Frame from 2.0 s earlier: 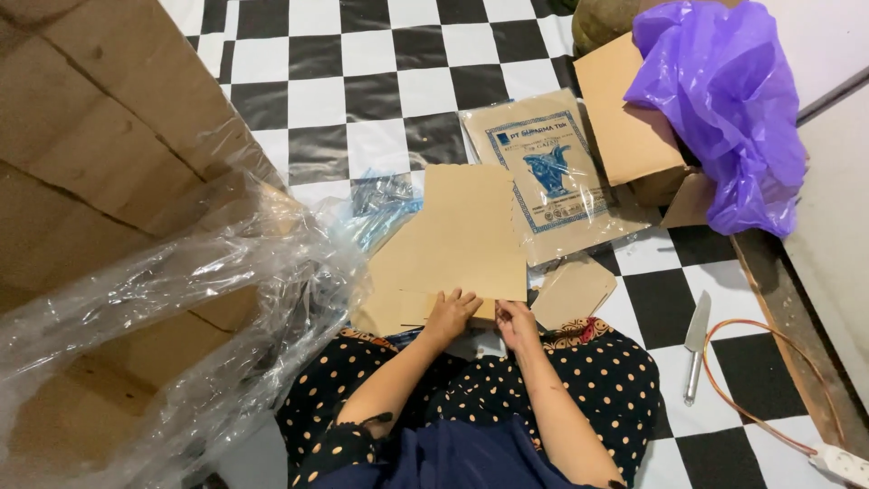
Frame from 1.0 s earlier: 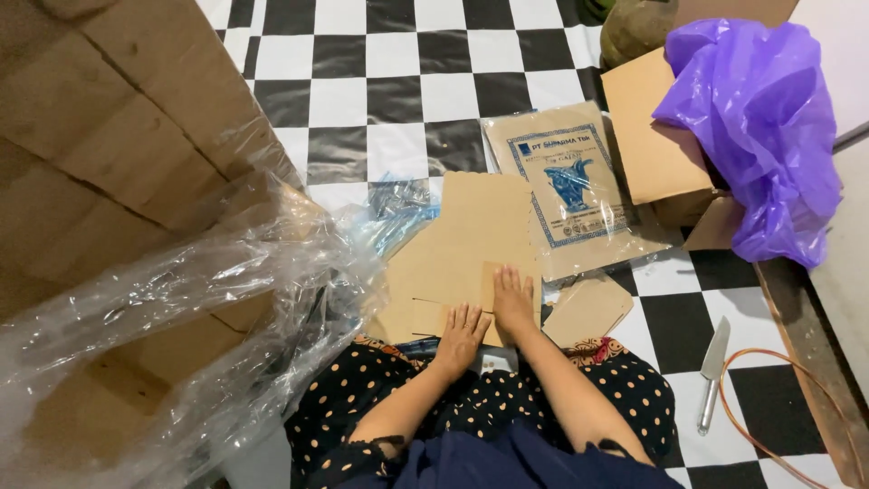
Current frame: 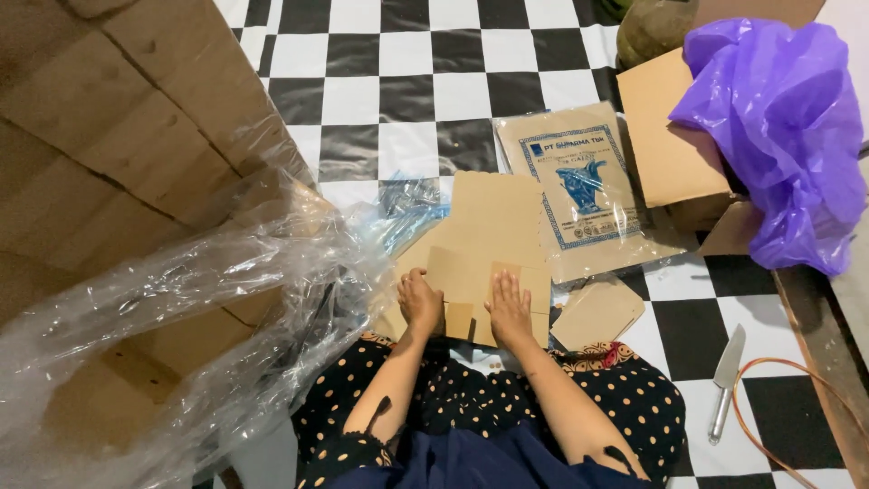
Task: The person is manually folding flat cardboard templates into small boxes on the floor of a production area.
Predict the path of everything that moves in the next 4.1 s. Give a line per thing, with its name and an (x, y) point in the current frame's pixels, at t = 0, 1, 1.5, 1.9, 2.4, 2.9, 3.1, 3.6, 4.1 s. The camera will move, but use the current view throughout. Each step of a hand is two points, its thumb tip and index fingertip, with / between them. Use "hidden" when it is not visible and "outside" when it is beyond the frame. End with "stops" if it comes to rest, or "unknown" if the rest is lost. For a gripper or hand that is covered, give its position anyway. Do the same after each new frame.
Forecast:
left hand: (440, 295)/(423, 274) (463, 299)/(467, 276) (475, 297)/(478, 270) (477, 311)/(471, 281) (488, 336)/(476, 292) (437, 283)/(443, 255) (437, 304)/(447, 283) (441, 344)/(453, 302) (453, 322)/(457, 315)
right hand: (485, 302)/(495, 276) (495, 307)/(498, 285) (488, 285)/(491, 264) (512, 305)/(500, 285) (503, 316)/(495, 291) (487, 307)/(481, 282) (489, 292)/(488, 290) (525, 323)/(512, 306) (516, 335)/(500, 318)

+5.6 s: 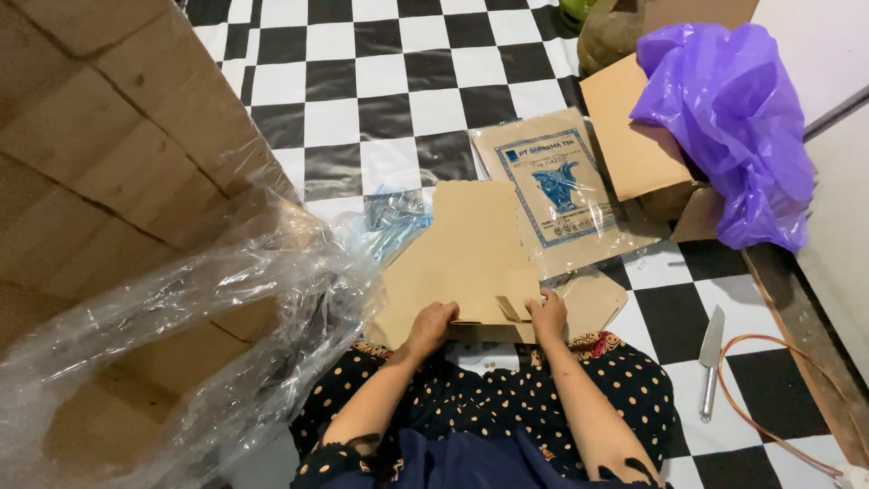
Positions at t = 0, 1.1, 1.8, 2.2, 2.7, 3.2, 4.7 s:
brown die-cut cardboard box template: (483, 302) (466, 307) (462, 310) (461, 313) (468, 316) (465, 311) (466, 307)
left hand: (452, 318)/(454, 316) (476, 313)/(490, 304) (471, 305)/(479, 297) (470, 311)/(486, 297) (461, 301)/(465, 306) (432, 293)/(414, 281) (436, 290)/(424, 286)
right hand: (525, 300)/(540, 291) (519, 294)/(519, 297) (502, 309)/(492, 294) (499, 288)/(495, 277) (497, 296)/(490, 282) (499, 298)/(490, 280) (487, 301)/(488, 287)

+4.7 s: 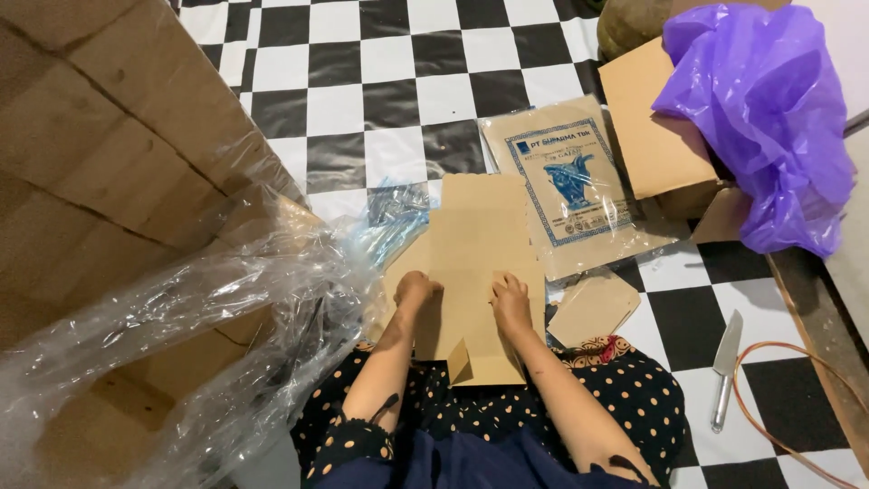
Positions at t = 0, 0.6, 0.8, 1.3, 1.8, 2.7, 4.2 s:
brown die-cut cardboard box template: (471, 304) (481, 309) (477, 311) (475, 309) (476, 312) (459, 318) (461, 310)
left hand: (440, 287)/(428, 282) (474, 295)/(450, 289) (469, 324)/(446, 295) (476, 321)/(450, 278) (475, 329)/(455, 285) (480, 314)/(471, 283) (496, 342)/(494, 299)
right hand: (493, 299)/(494, 284) (493, 302)/(492, 284) (499, 303)/(492, 286) (501, 296)/(489, 280) (503, 307)/(492, 289) (495, 301)/(503, 300) (506, 278)/(503, 261)

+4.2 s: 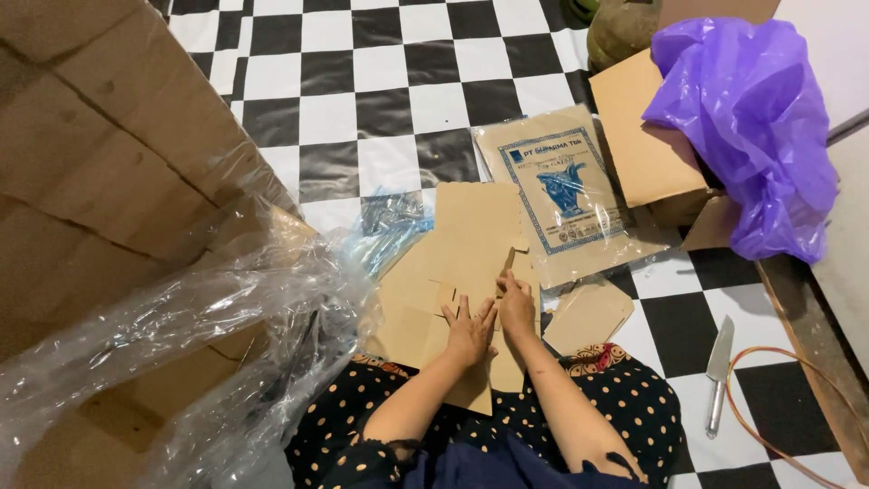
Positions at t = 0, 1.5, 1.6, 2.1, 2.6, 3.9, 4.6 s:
brown die-cut cardboard box template: (460, 322) (469, 314) (471, 314) (477, 314) (473, 316) (470, 311) (471, 307)
left hand: (496, 354)/(493, 310) (446, 277)/(432, 266) (448, 279)/(436, 267) (460, 267)/(456, 264) (454, 275)/(453, 273) (454, 283)/(459, 239) (496, 401)/(509, 383)
right hand: (505, 289)/(502, 272) (507, 314)/(497, 290) (506, 314)/(497, 290) (508, 312)/(498, 288) (512, 294)/(498, 277) (494, 289)/(502, 251) (505, 252)/(508, 235)

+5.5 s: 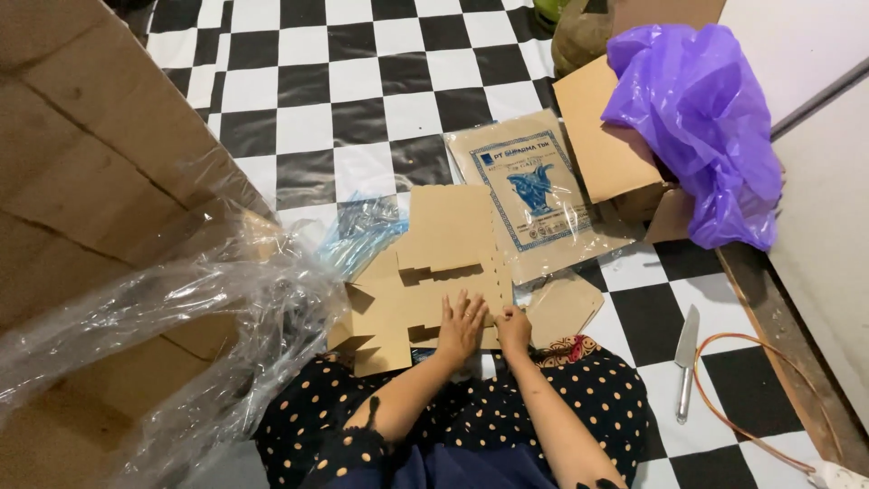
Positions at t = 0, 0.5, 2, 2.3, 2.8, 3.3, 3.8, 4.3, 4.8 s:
left hand: (475, 332)/(486, 307) (470, 326)/(469, 276) (471, 327)/(476, 270) (471, 328)/(476, 273) (475, 332)/(476, 279) (472, 346)/(486, 317) (473, 331)/(486, 312) (471, 325)/(478, 309) (464, 299)/(458, 263)
right hand: (499, 317)/(504, 310) (498, 319)/(500, 301) (493, 304)/(490, 304) (489, 308)/(490, 311) (487, 318)/(491, 317) (499, 325)/(496, 326) (496, 319)/(497, 318) (481, 326)/(487, 317) (484, 321)/(483, 308)

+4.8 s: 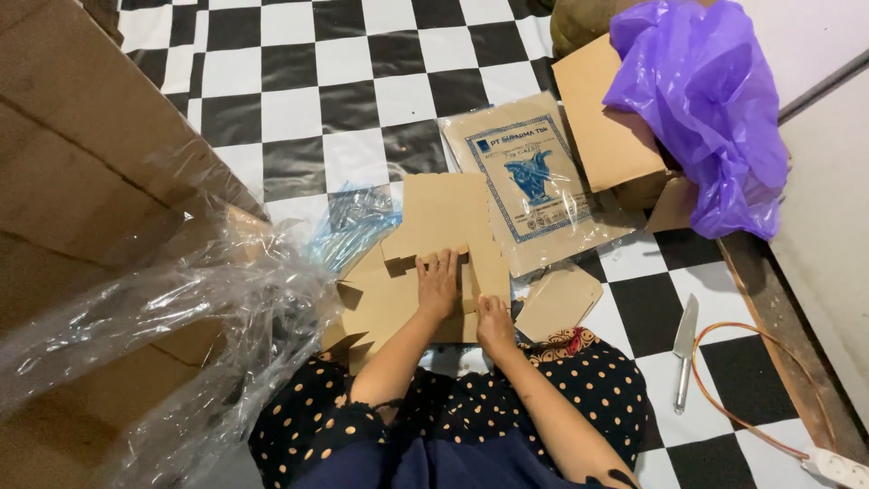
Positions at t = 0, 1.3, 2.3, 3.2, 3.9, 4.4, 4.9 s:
left hand: (459, 291)/(454, 254) (470, 279)/(469, 254) (468, 297)/(474, 278) (461, 327)/(475, 308) (476, 329)/(481, 306) (480, 339)/(482, 304) (481, 335)/(484, 303)
right hand: (481, 313)/(479, 299) (478, 310)/(479, 291) (478, 319)/(489, 300) (482, 299)/(487, 298) (472, 248)/(471, 236) (467, 243)/(467, 244) (467, 250)/(471, 250)

